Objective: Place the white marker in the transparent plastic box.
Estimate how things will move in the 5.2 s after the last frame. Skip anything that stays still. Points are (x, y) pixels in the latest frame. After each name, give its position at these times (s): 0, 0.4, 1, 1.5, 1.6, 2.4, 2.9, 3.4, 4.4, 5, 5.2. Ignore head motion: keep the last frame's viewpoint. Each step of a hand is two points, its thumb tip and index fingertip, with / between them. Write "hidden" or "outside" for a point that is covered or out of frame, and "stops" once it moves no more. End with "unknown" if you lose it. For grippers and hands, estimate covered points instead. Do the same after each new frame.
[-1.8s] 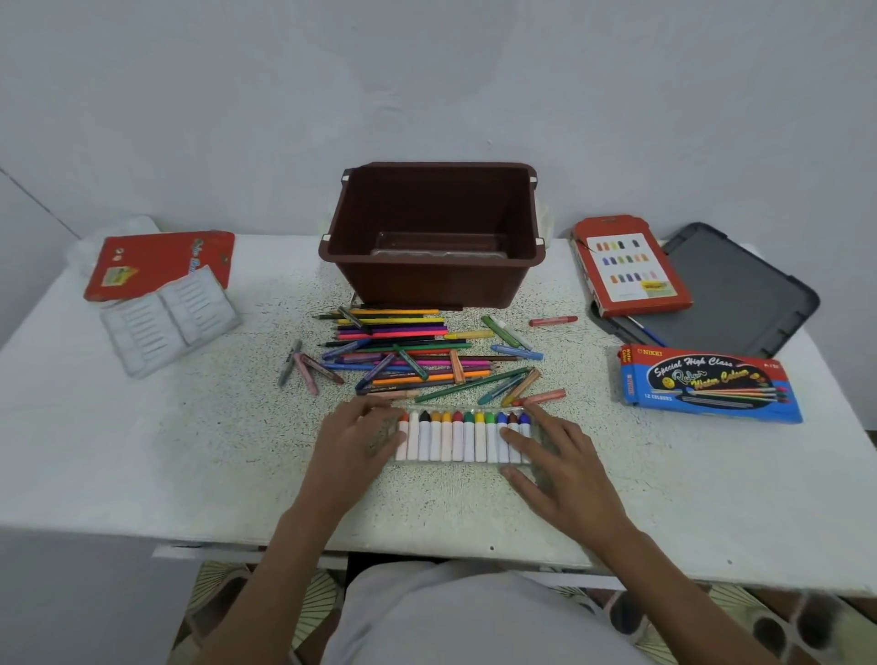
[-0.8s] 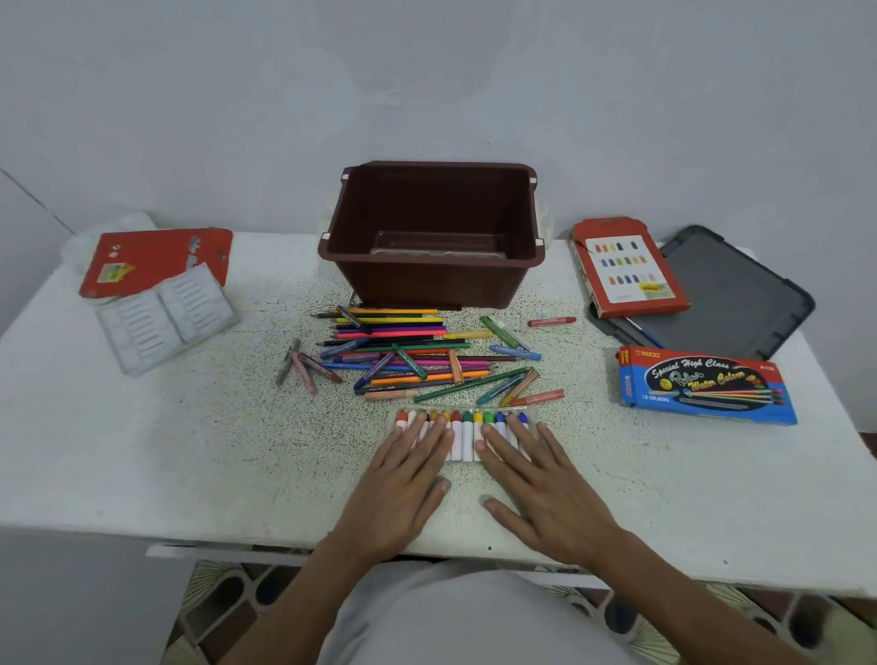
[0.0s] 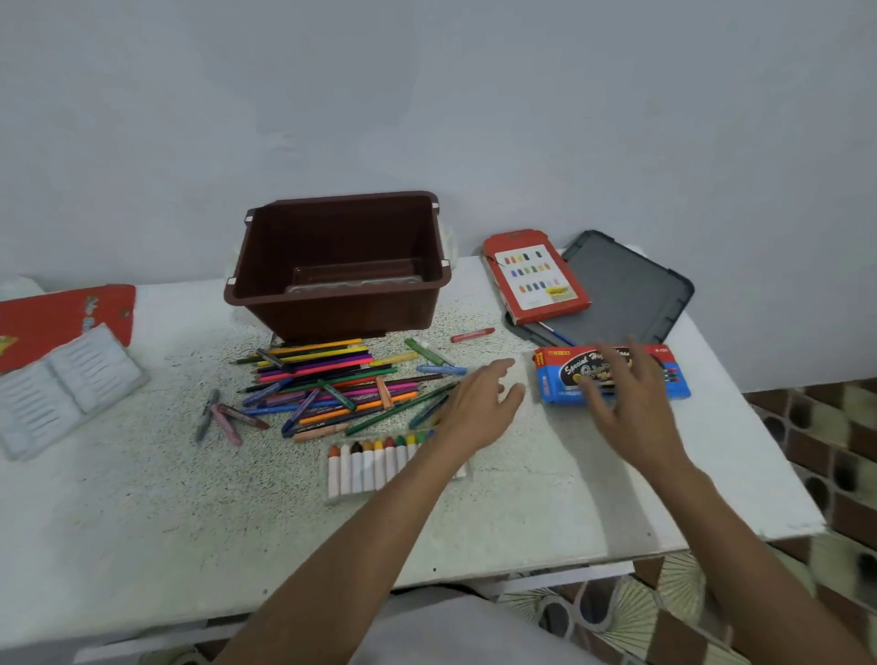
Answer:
white marker with red cap: (333, 472) (333, 472) (333, 472) (333, 472) (333, 472) (333, 472) (333, 472) (333, 472) (349, 486) hidden hidden
transparent tray of white markers: (391, 463) (391, 463) (391, 463) (391, 463) (391, 463) (391, 463) (391, 463) (348, 473) (356, 488) (332, 494) (320, 494)
blue and red water colour box: (610, 373) (593, 373) (445, 439) (419, 410) (412, 405) (358, 436) (302, 470) (200, 515) (247, 500) (254, 495) (253, 495)
left hand: (522, 382)/(513, 357) (542, 378)/(534, 360) (393, 449)/(396, 421) (437, 470)/(401, 387) (444, 461)/(421, 395) (410, 473)/(399, 380) (352, 510)/(343, 412) (253, 550)/(250, 455) (296, 544)/(301, 446) (300, 539)/(310, 447) (302, 540)/(307, 449)
right hand: (583, 380)/(599, 345) (635, 382)/(643, 363) (512, 430)/(505, 416) (473, 434)/(467, 417) (462, 435)/(451, 416) (441, 411)/(434, 399) (416, 452)/(408, 440) (379, 499)/(380, 446) (397, 510)/(386, 456) (364, 519)/(355, 464) (346, 522)/(355, 465)

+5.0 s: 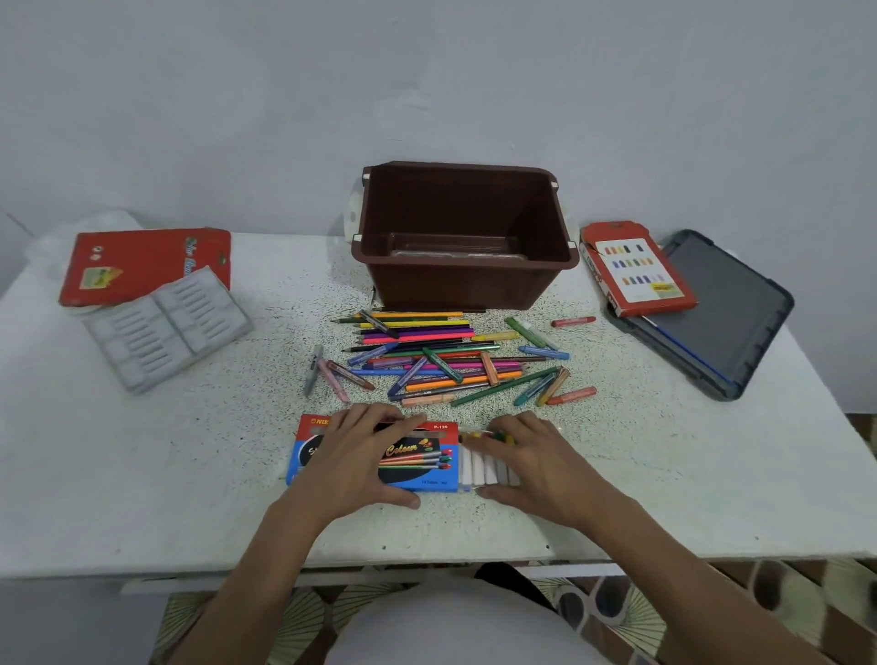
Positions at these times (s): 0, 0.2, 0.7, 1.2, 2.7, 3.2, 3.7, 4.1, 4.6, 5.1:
blue and red water colour box: (377, 454) (376, 455) (383, 452) (390, 451) (394, 453) stops
left hand: (421, 502)/(421, 414) (422, 503)/(418, 415) (433, 496)/(423, 413) (439, 494)/(428, 411) (439, 495)/(431, 414) (443, 486)/(429, 405) stops
right hand: (480, 491)/(467, 435) (465, 492)/(469, 437) (509, 441)/(517, 411) (507, 444)/(498, 426) (485, 441)/(488, 445) (485, 441)/(485, 426) (485, 452)/(483, 425) (484, 447)/(479, 425) (479, 445)/(478, 428) (484, 441)/(469, 423)

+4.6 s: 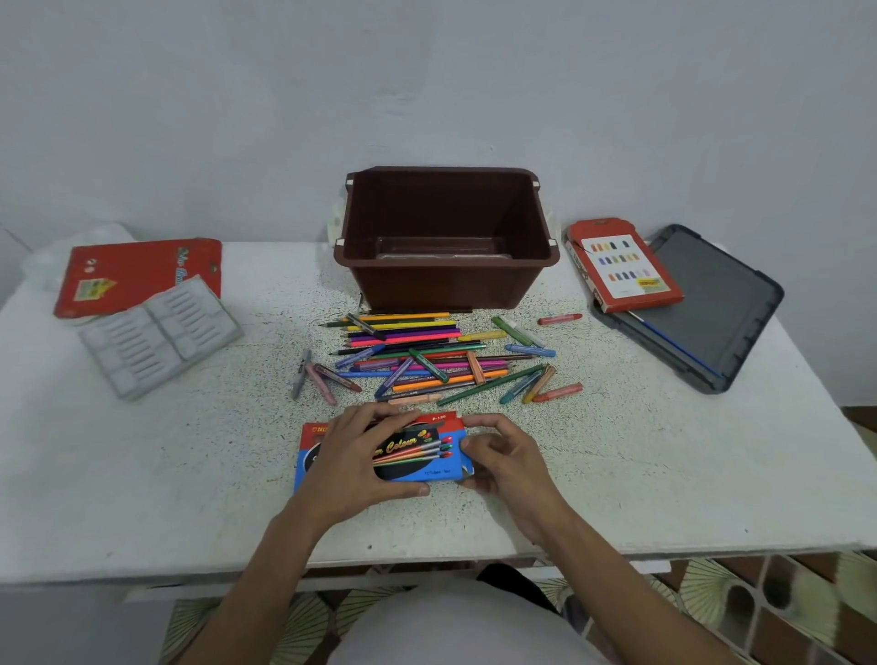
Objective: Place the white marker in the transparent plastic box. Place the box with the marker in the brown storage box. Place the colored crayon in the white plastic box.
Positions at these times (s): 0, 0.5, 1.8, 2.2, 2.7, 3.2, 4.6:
blue and red water colour box: (384, 450) (383, 449) (445, 400) (473, 246) (447, 217) (439, 238) (433, 244)
left hand: (428, 487)/(417, 407) (432, 481)/(417, 405) (400, 388)/(380, 368) (424, 235)/(421, 229) (415, 216)/(410, 208) (407, 244)/(408, 233) (133, 333)/(124, 322)
right hand: (462, 443)/(462, 426) (467, 439)/(452, 421) (503, 383)/(499, 356) (545, 227)/(544, 201) (485, 205)/(487, 197) (470, 233)/(477, 237) (210, 280)/(208, 256)

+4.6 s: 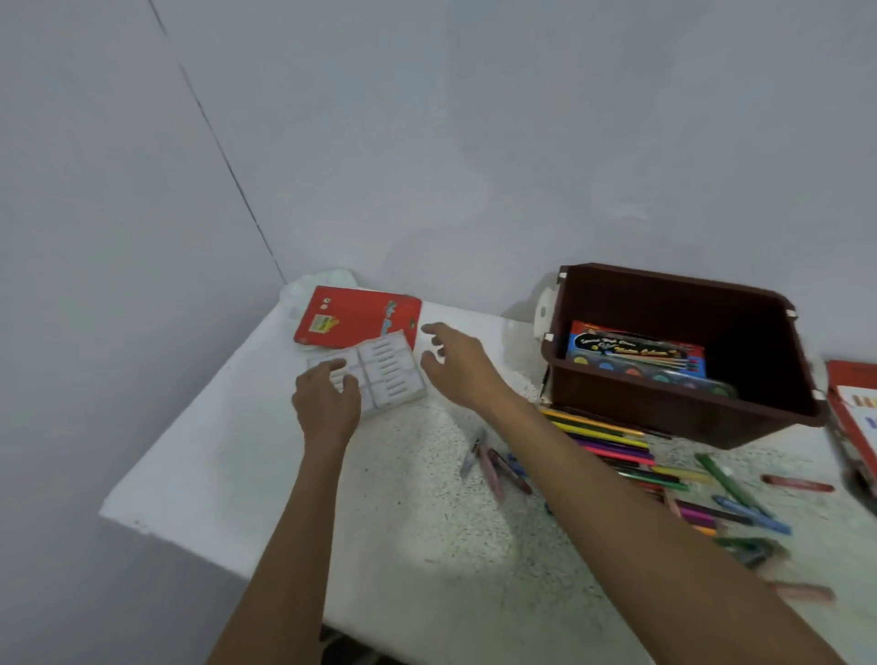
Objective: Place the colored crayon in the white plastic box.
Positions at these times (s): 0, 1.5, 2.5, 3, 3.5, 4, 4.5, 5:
white plastic crayon tray: (370, 377) (640, 511) (619, 652) (629, 660) stops
red-orange crayon: (802, 591) (802, 591) (802, 591) (802, 591) (766, 605) (722, 622) (693, 633) (696, 643)
left hand: (348, 376)/(342, 364) (567, 501)/(585, 514) (585, 586)/(571, 527) (602, 611)/(591, 555) (614, 634)/(595, 558) stops
right hand: (426, 351)/(426, 327) (729, 495)/(692, 483) (665, 589)/(676, 590) (691, 586)/(691, 581) (787, 629)/(783, 601) (717, 597)/(717, 559) (683, 604)/(686, 552) (711, 591)/(705, 554)

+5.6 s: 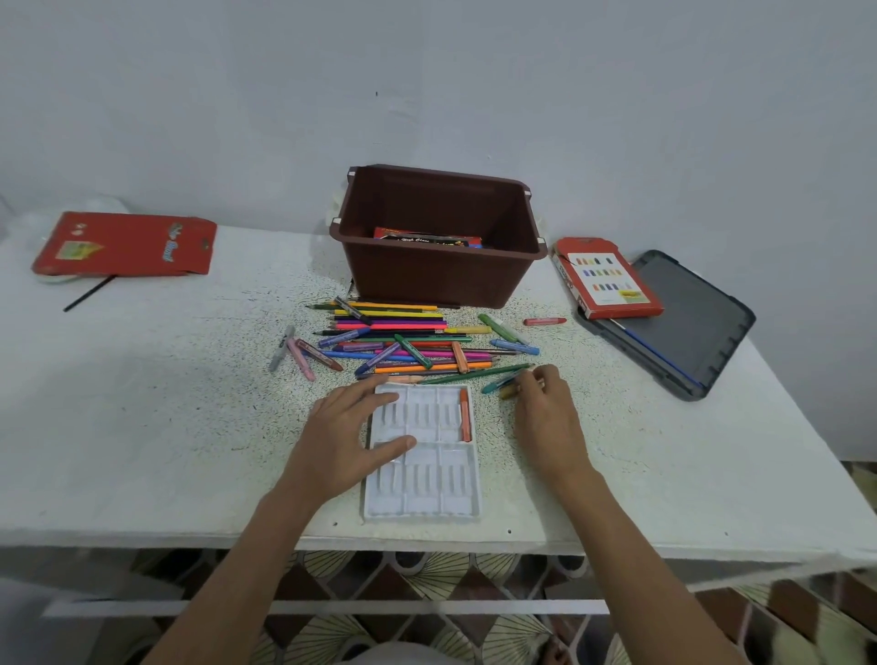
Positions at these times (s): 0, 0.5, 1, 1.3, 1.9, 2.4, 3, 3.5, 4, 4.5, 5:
ochre yellow crayon: (513, 389) (504, 369) (454, 407) (454, 412) stops
teal crayon: (499, 383) (499, 383) (499, 383) (499, 383) (499, 383) (497, 390) (460, 400) (439, 415) stops
right hand: (533, 405)/(521, 389) (507, 375)/(502, 362) (454, 407)/(452, 375) (452, 409)/(459, 367) (454, 413)/(450, 405) (513, 398)/(501, 386) (467, 385)/(462, 358) (438, 409)/(446, 370) (449, 413)/(446, 405) (462, 394)/(453, 379) (518, 353)/(503, 330)

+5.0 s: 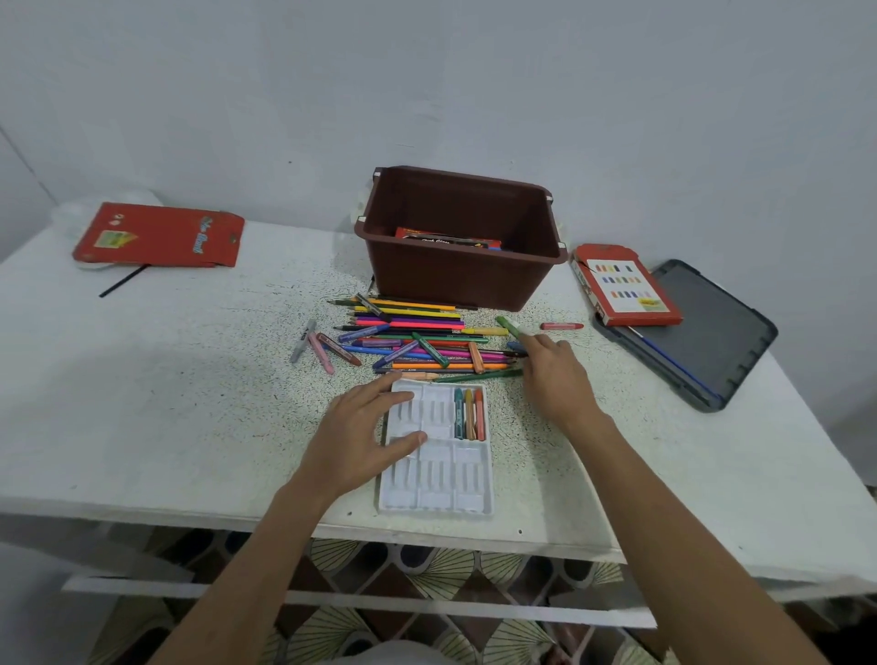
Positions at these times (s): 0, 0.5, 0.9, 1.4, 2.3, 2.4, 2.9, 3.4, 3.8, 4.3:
light blue crayon: (515, 346) (523, 356) (498, 365) (446, 411) stops
peach crayon: (476, 357) (476, 357) (476, 357) (476, 357) (476, 357) (476, 357) (477, 355) (438, 414) stops
right hand: (534, 356)/(520, 332) (537, 360)/(533, 347) (503, 356)/(503, 335) (444, 405)/(447, 369) (472, 368)/(474, 358) (473, 359)/(476, 353) (477, 354)/(473, 335) (441, 402)/(438, 400) (430, 424)/(433, 389) (439, 409)/(436, 395)

